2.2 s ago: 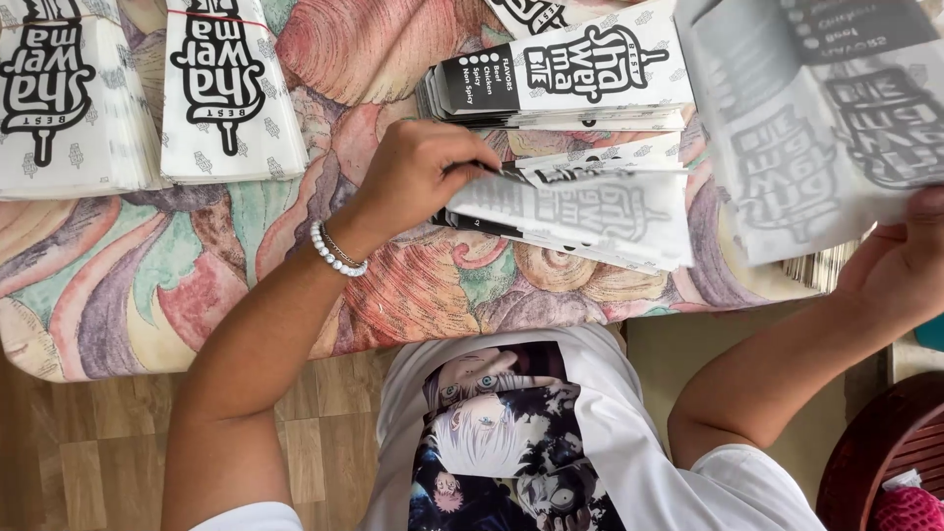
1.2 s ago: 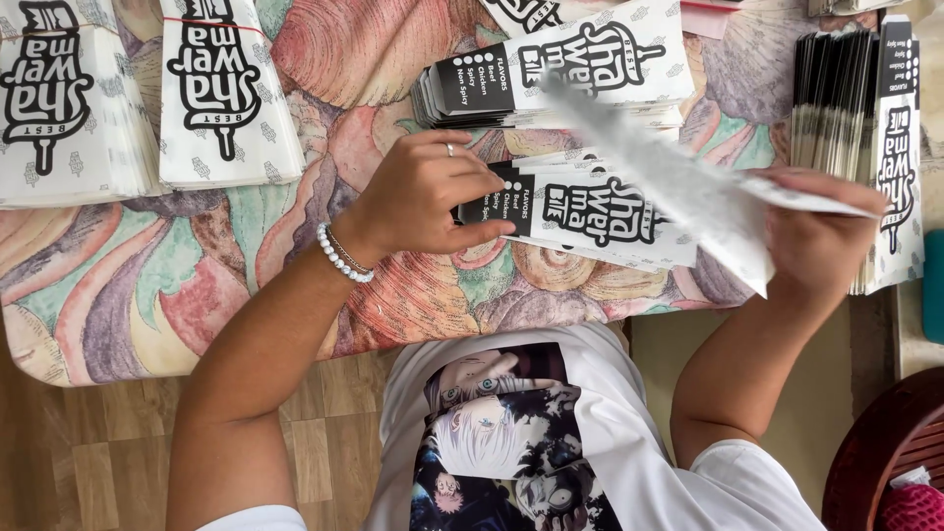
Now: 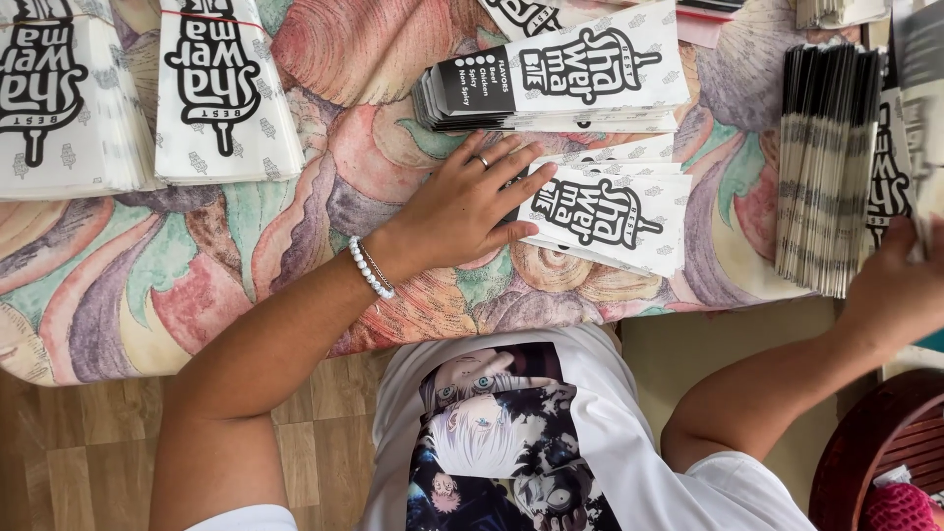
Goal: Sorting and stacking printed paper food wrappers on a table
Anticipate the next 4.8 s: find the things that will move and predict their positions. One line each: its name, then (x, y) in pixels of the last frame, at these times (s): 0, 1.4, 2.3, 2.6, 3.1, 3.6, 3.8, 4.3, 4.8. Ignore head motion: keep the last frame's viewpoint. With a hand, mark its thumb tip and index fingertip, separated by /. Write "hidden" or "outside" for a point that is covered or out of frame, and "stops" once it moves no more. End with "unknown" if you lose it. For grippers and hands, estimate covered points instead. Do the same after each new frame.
folded printed wrapper bunch: (917, 118) (600, 210) (634, 226) (782, 147) (601, 192) (589, 215) (589, 215) (589, 215) hidden
folded printed wrapper bunch: hidden hidden hidden hidden hidden (886, 159) (878, 151) (813, 137) (611, 244)
left hand: (539, 231)/(553, 168) (521, 169)/(503, 148) (520, 189)/(530, 167) (508, 183)/(504, 179) (535, 206)/(533, 153) (520, 264)/(543, 208) (533, 260)/(571, 202) (548, 229)/(557, 152) (523, 184)/(528, 173)
right hand: (903, 222)/(935, 222) (694, 197)/(727, 170) (758, 207)/(771, 188) (923, 200)/(942, 173) (683, 266)/(669, 221) (891, 218)/(916, 248) (840, 214)/(878, 218) (830, 212)/(870, 222) (716, 284)/(732, 174)

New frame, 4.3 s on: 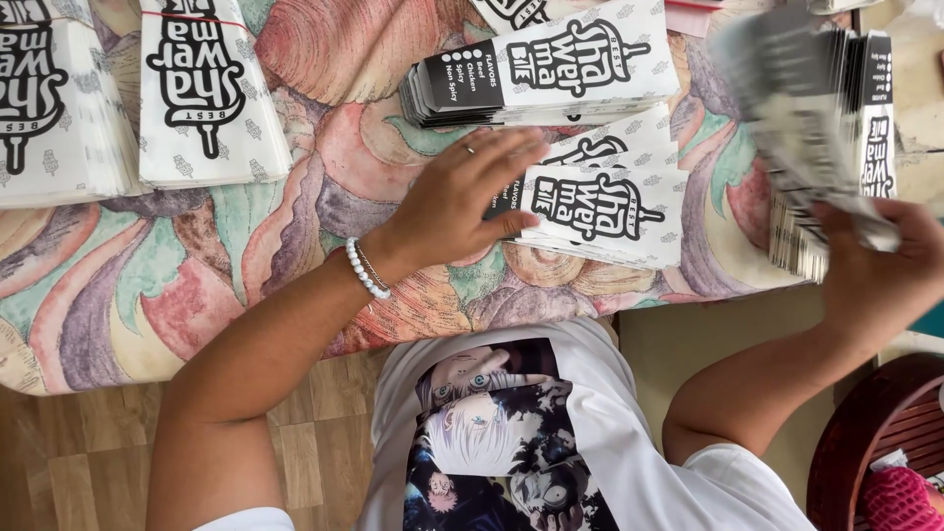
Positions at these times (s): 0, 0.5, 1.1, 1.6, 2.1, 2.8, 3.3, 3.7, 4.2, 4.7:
folded printed wrapper bunch: (804, 125) (603, 237) (613, 205) (623, 205) (693, 185) (649, 160) (590, 177) (584, 185) hidden hidden
folded printed wrapper bunch: hidden hidden hidden hidden hidden hidden (876, 135) (872, 132) (653, 188) (593, 225)
left hand: (539, 223)/(547, 146) (513, 178)/(517, 167) (509, 168)/(495, 151) (505, 167)/(490, 153) (508, 222)/(498, 163) (524, 224)/(511, 186) (543, 249)/(573, 177) (523, 244)/(535, 192) (541, 225)/(535, 123) (526, 186)/(519, 177)
right hand: (822, 200)/(862, 209) (709, 275)/(723, 164) (715, 178)/(738, 168) (774, 186)/(786, 179) (834, 188)/(859, 183) (766, 192)/(780, 183) (834, 175)/(888, 154) (848, 208)/(841, 222) (717, 218)/(746, 210) (696, 233)/(747, 161)

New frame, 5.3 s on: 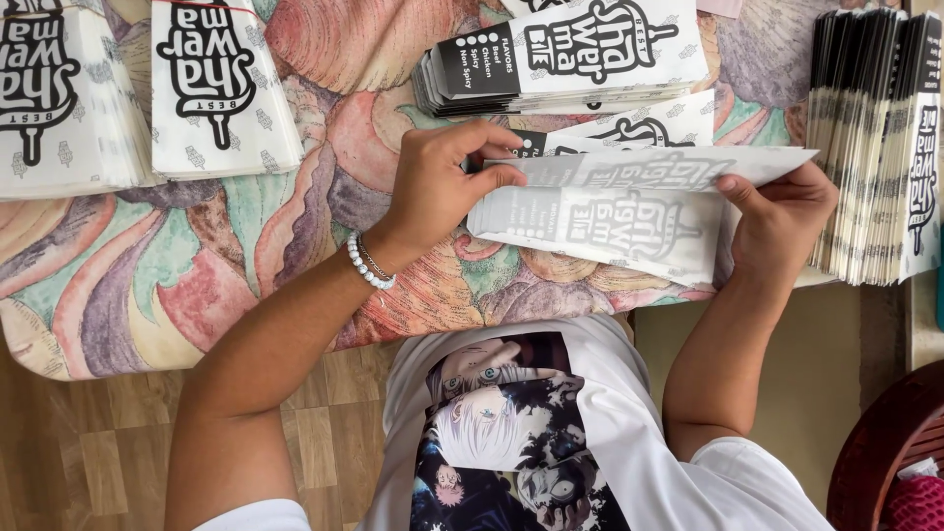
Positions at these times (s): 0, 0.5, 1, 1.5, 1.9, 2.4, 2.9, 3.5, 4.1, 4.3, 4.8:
folded printed wrapper bunch: (619, 207) (627, 210) (750, 194) (728, 191) (606, 217) (592, 224) (592, 224) hidden hidden hidden hidden
folded printed wrapper bunch: hidden hidden hidden hidden hidden (898, 120) (906, 108) (615, 236) (615, 209) (642, 212) (693, 193)
left hand: (528, 174)/(520, 147) (525, 180)/(510, 146) (524, 225)/(510, 177) (505, 173)/(519, 175) (536, 217)/(546, 154) (536, 227)/(568, 182) (542, 209)/(555, 143) (523, 176)/(541, 173) (528, 175)/(514, 154) (521, 167)/(513, 152) (524, 222)/(519, 151)
right hand: (719, 176)/(751, 166) (759, 182)/(784, 173) (915, 206)/(940, 193) (874, 183)/(884, 178) (723, 290)/(692, 227) (876, 200)/(880, 245) (910, 193)/(934, 223) (757, 267)/(838, 142) (741, 182)/(768, 177) (798, 188)/(816, 182) (837, 192)/(870, 186)

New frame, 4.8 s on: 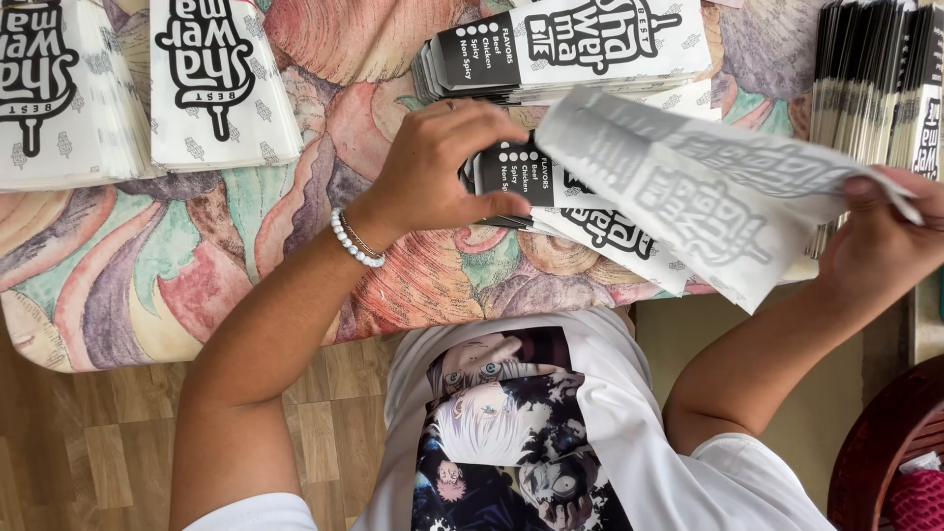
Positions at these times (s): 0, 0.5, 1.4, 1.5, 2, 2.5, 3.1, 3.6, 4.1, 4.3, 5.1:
folded printed wrapper bunch: (701, 184) (692, 191) (772, 131) (684, 171) (613, 205) (606, 207) (606, 207) hidden hidden hidden hidden
folded printed wrapper bunch: hidden hidden hidden hidden hidden (918, 111) (641, 159) (645, 192) (627, 195) (665, 195) (718, 181)
left hand: (531, 211)/(526, 139) (525, 146)/(529, 136) (537, 194)/(526, 166) (545, 209)/(520, 170) (554, 233)/(591, 176) (548, 230)/(584, 188) (553, 172)/(556, 99) (535, 148)/(538, 138) (535, 156)/(500, 146) (529, 154)/(507, 145) (515, 151)/(531, 151)
right hand: (848, 182)/(882, 175) (838, 188)/(863, 169) (916, 207)/(934, 186) (860, 201)/(874, 192) (811, 213)/(863, 153) (886, 173)/(909, 171) (691, 201)/(723, 202) (746, 191)/(860, 101) (764, 175)/(775, 167) (811, 175)/(831, 161) (880, 166)/(892, 158)

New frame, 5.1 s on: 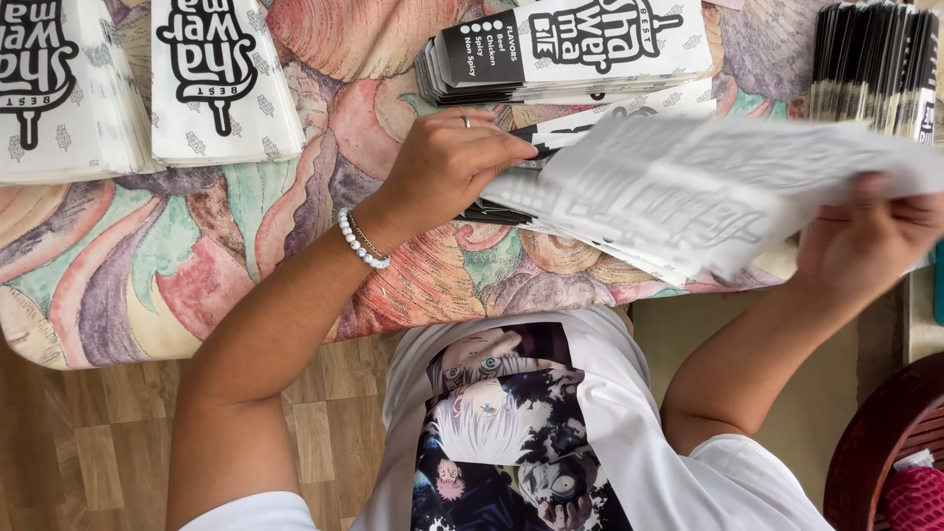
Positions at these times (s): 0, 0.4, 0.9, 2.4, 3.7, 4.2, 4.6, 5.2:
folded printed wrapper bunch: (715, 184) (684, 171) (608, 189) hidden hidden hidden hidden hidden
folded printed wrapper bunch: hidden hidden hidden (621, 228) hidden (671, 216) (661, 215) (644, 212)
left hand: (517, 153)/(533, 153) (535, 231)/(519, 175) (554, 225)/(588, 157) (548, 173)/(550, 162) (506, 170)/(512, 161) (537, 184)/(542, 155) (538, 192)/(532, 193) (572, 291)/(612, 170)
right hand: (873, 171)/(884, 164) (854, 195)/(860, 181) (875, 159)/outside (719, 224)/(808, 137) unknown

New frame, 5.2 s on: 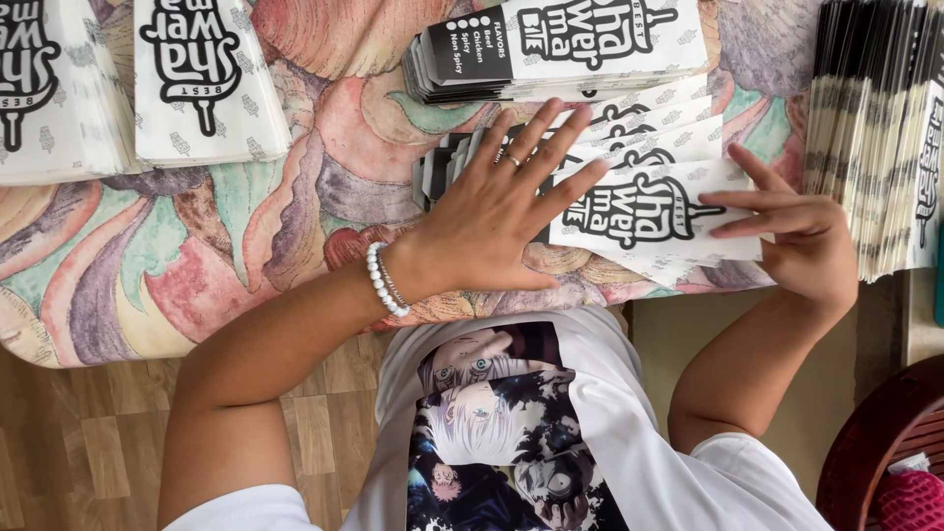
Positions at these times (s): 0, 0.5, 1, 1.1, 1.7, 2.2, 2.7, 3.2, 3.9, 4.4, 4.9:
pile of printed wrappers: (597, 184) (618, 176) (633, 198) (626, 199) (656, 97) (644, 106) (586, 119) (489, 172) (572, 41) (573, 54) (576, 58)
left hand: (560, 289)/(598, 168) (535, 235)/(577, 98) (543, 237)/(615, 109) (535, 199)/(621, 109) (623, 218)/(516, 42) (644, 222)/(532, 22) (557, 165)/(529, 106) (518, 192)/(481, 148) (537, 129)/outside (500, 121)/(488, 15) (487, 92)/outside
right hand: (771, 249)/(718, 234) (757, 228)/(779, 163) (640, 190)/(693, 52) (621, 182)/(623, 62) (598, 164)/(632, 98) (637, 182)/(615, 78) (578, 163)/(574, 118) (560, 209)/(553, 129) (567, 17)/outside (533, 25)/outside (531, 37)/(540, 13)

